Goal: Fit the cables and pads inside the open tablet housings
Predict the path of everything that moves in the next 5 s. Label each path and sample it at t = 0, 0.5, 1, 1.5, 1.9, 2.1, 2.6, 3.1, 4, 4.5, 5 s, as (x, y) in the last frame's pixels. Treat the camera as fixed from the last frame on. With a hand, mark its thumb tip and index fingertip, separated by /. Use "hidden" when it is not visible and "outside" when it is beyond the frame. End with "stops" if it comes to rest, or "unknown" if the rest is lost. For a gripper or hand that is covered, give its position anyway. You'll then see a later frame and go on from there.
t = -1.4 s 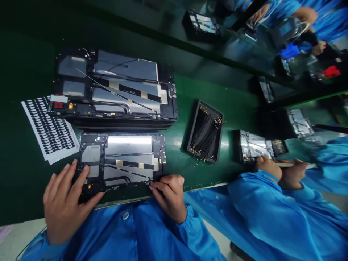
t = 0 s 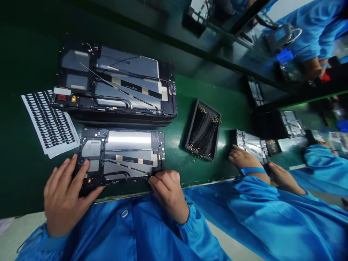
open black tablet housing: (122, 158) (123, 157) (122, 158) (123, 160) (123, 160) (123, 159) (122, 158) (123, 158) (121, 161) (121, 177) (115, 183)
left hand: (100, 180)/(88, 162) (100, 181)/(88, 163) (100, 180)/(88, 162) (98, 180)/(88, 164) (97, 180)/(86, 163) (99, 179)/(88, 163) (99, 180)/(88, 162) (99, 180)/(88, 163) (93, 186)/(84, 168) (54, 222)/(29, 213) unknown
right hand: (152, 183)/(148, 180) (153, 188)/(151, 182) (151, 189)/(149, 181) (156, 178)/(161, 168) (151, 184)/(151, 182) (152, 181)/(151, 181) (152, 182)/(151, 181) (153, 184)/(152, 180) (156, 181)/(160, 171) (170, 188)/(183, 187) (163, 178)/(166, 161)

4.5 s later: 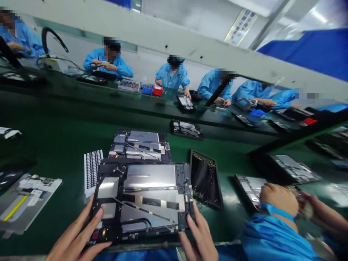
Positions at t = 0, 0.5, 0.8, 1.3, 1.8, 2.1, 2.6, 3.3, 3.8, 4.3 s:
open black tablet housing: (142, 202) (139, 205) (139, 205) (139, 205) (139, 205) (139, 205) (139, 205) (139, 205) (138, 204) (141, 189)
right hand: (180, 231)/(186, 220) (173, 218)/(174, 199) (171, 156)/(170, 149) (175, 168)/(180, 155) (175, 171)/(180, 158) (174, 170)/(179, 158) (174, 169)/(176, 157) (173, 161)/(172, 153) (173, 202)/(171, 193) (186, 195)/(180, 182)

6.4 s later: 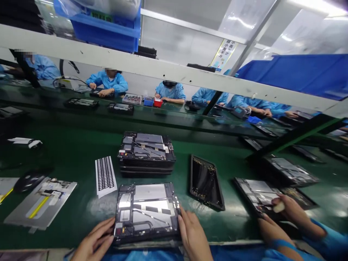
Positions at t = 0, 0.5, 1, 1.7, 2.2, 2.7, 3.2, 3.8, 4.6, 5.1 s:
open black tablet housing: (147, 146) (147, 141) (144, 122) (124, 126) stops
stack of black tablet housings: (147, 165) (147, 157) (145, 135) (126, 136) stops
open black tablet housing: (147, 211) (149, 212) (149, 212) (149, 193) (143, 184) (143, 184) (148, 181) (148, 181) stops
left hand: (112, 233)/(117, 219) (133, 164)/(131, 155) (133, 139)/(131, 134) (104, 194)/(109, 182) (106, 197)/(110, 183) (112, 197)/(115, 185) (138, 205)/(137, 192) (138, 205)/(140, 204) (142, 204)/(143, 204) (143, 202)/(144, 205)
right hand: (182, 216)/(177, 207) (161, 165)/(162, 158) (157, 144)/(161, 136) (143, 212)/(135, 205) (110, 191)/(111, 193) (151, 189)/(149, 191) (151, 205)/(148, 205) (147, 205)/(145, 205) (152, 207)/(150, 202) (151, 204)/(148, 203)

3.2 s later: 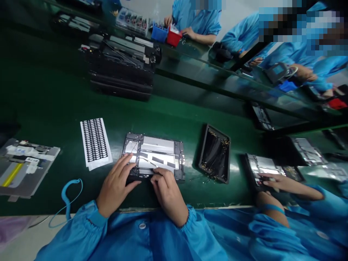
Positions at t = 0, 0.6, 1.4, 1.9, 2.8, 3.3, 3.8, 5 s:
open black tablet housing: (153, 157) (152, 156) (154, 156) (155, 154) (149, 158) (143, 164) (143, 164) (156, 156)
left hand: (138, 178)/(137, 164) (138, 179)/(140, 178) (143, 178)/(144, 178) (144, 176)/(145, 178) (127, 177)/(129, 172) (94, 161)/(100, 155) (97, 159)/(99, 151) (169, 178)/(169, 180)
right hand: (154, 181)/(151, 180) (149, 180)/(146, 179) (155, 182)/(152, 178) (154, 180)/(150, 178) (148, 189)/(145, 179) (106, 160)/(109, 161) (136, 155)/(135, 158) (174, 180)/(170, 179)

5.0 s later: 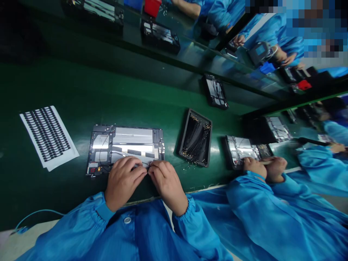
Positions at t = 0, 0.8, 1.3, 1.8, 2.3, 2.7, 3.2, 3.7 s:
right hand: (150, 172)/(146, 172) (155, 173)/(152, 171) (155, 173)/(151, 171) (156, 175)/(152, 172) (156, 174)/(151, 171) (154, 179)/(151, 171) (152, 181)/(149, 172) (159, 177)/(158, 170)

